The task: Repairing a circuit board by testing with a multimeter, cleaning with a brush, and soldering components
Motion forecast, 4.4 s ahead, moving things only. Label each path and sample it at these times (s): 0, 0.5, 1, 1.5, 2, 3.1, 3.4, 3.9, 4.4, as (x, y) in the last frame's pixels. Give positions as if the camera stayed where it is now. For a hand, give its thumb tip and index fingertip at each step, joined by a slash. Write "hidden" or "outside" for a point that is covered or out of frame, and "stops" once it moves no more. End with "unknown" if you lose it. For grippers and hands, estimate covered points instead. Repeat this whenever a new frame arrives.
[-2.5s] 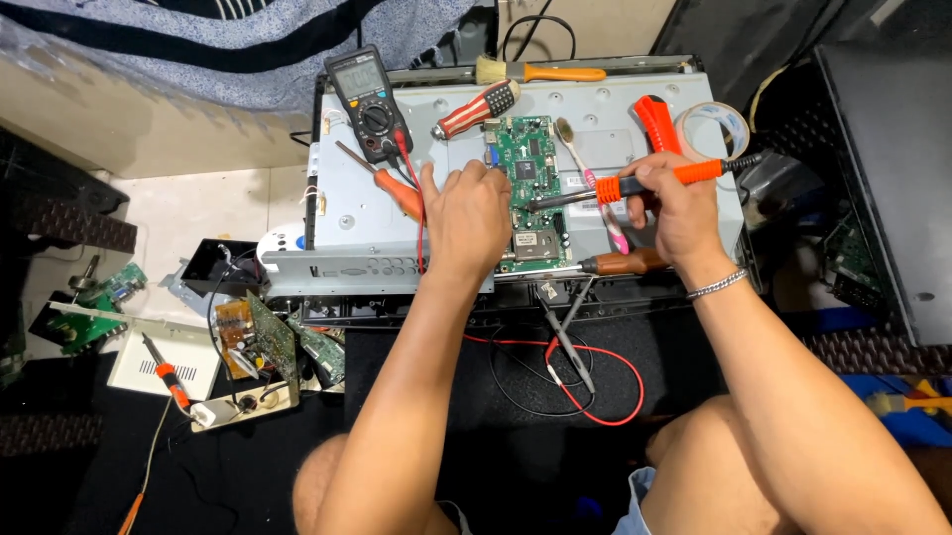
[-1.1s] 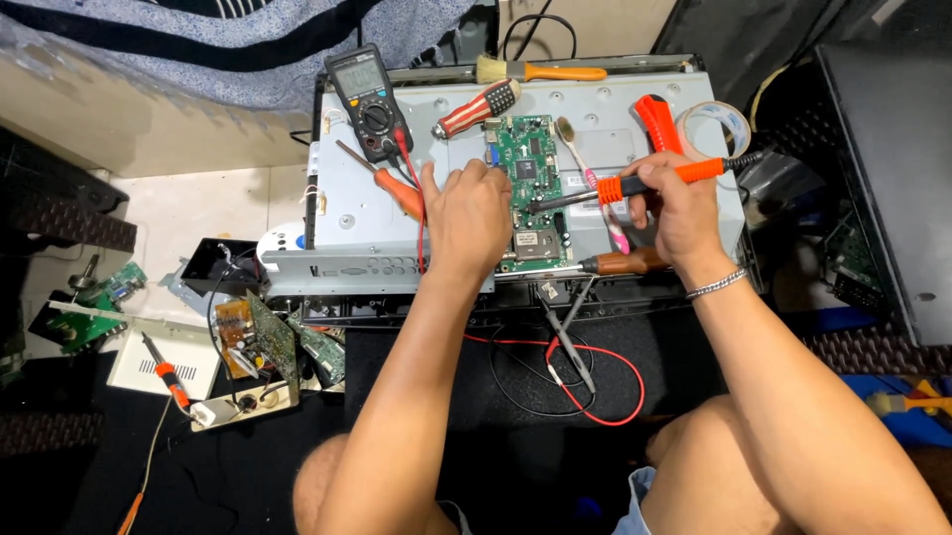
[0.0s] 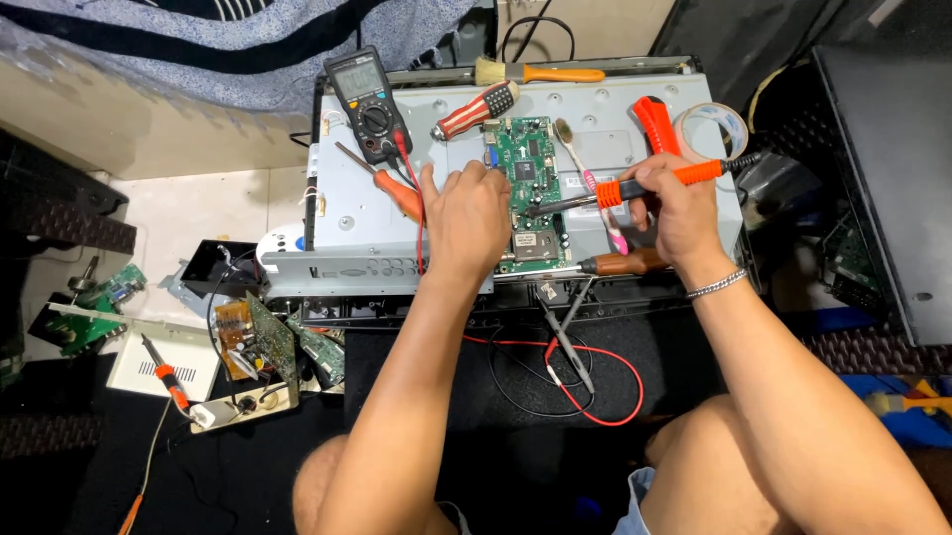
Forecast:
orange-handled soldering iron: (632, 187) (639, 183) (634, 187) (634, 187) (632, 187) (927, 182) (739, 295) (723, 317) (724, 300)
left hand: (500, 194)/(500, 195) (501, 191)/(500, 193) (503, 191)/(502, 194) (501, 193)/(502, 194) (500, 191)/(501, 192) (454, 189)/(455, 181) (447, 195)/(440, 183) stops
right hand: (642, 172)/(625, 173) (653, 166)/(634, 168) (646, 169)/(630, 172) (645, 170)/(629, 172) (644, 172)/(627, 173) (939, 182)/(942, 179) (762, 294)/(747, 288) (739, 317)/(727, 315) (741, 302)/(729, 298)

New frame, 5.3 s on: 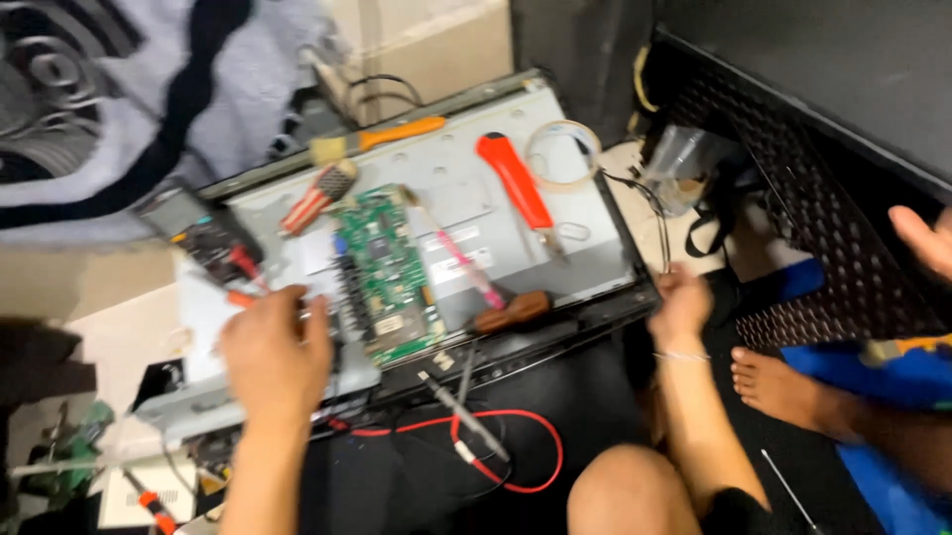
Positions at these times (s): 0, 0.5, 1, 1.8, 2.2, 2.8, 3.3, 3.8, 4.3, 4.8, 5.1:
green circuit board with metal tuner: (387, 273) (365, 248) (352, 259) (310, 242) (293, 225) (309, 220) (306, 217) stops
red utility knife: (519, 187) (519, 187) (519, 187) (508, 160) (528, 96) (385, 306) (400, 283) (402, 267) (406, 266) (412, 257) (417, 248)
left hand: (319, 301)/(304, 290) (345, 265)/(317, 274) (348, 269)/(324, 282) (270, 269)/(280, 260) (253, 267)/(265, 245) (279, 261)/(292, 248) (282, 258)/(282, 239) (281, 256)/(276, 237) (280, 258)/(272, 236) (281, 261)/(271, 238) (283, 265)/(272, 238)

